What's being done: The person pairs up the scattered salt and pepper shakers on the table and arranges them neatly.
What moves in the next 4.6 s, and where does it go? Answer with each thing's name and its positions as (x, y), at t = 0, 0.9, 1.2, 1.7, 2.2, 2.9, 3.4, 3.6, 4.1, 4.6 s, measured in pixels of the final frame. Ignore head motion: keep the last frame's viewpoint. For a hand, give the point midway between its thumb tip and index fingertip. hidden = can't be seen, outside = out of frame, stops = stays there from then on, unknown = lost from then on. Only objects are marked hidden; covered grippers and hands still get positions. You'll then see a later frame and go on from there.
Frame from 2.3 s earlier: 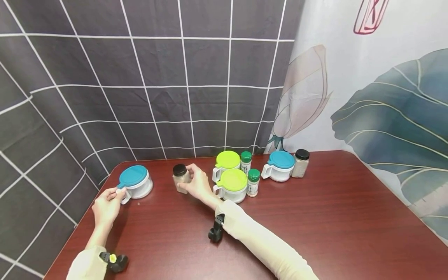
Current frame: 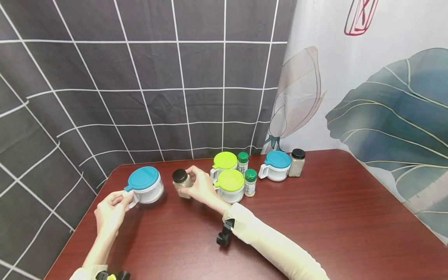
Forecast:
white seasoning pot with blue lid: (146, 185) (156, 189) (161, 191) (167, 195) (171, 200) (180, 202) (189, 203) (193, 205) (203, 207) (216, 208)
glass shaker with black cap: (183, 183) (189, 186) (192, 188) (198, 190) (203, 194) (212, 198) (221, 200) (225, 199) (239, 200) (251, 202)
left hand: (131, 193) (141, 197) (145, 199) (151, 202) (155, 208) (165, 210) (173, 211) (178, 213) (187, 213) (200, 213)
right hand: (184, 183) (189, 187) (193, 188) (199, 191) (204, 195) (214, 200) (222, 201) (227, 200) (241, 200) (253, 202)

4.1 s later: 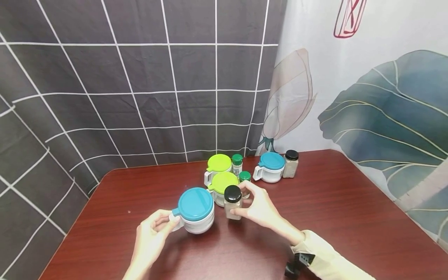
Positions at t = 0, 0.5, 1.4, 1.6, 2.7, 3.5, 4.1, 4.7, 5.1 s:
white seasoning pot with blue lid: (197, 211) (209, 211) (231, 211) (236, 210) (252, 202) (263, 199) (271, 197) (274, 196) (275, 196)
glass shaker with black cap: (233, 202) (245, 204) (262, 205) (266, 205) (276, 201) (290, 199) (296, 197) (300, 193) (301, 189)
left hand: (180, 217) (193, 217) (216, 215) (221, 214) (237, 204) (250, 202) (258, 201) (262, 201) (264, 200)
right hand: (235, 202) (247, 205) (264, 205) (268, 205) (280, 201) (293, 200) (298, 198) (303, 193) (305, 189)

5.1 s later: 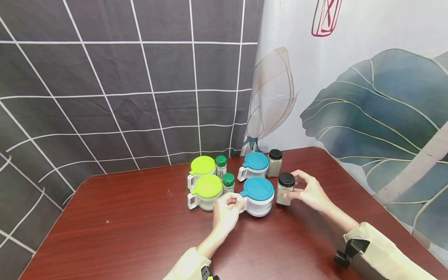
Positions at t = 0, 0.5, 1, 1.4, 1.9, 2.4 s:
white seasoning pot with blue lid: (258, 197) (261, 194) (264, 192) stops
left hand: (248, 202) (251, 198) (254, 197) stops

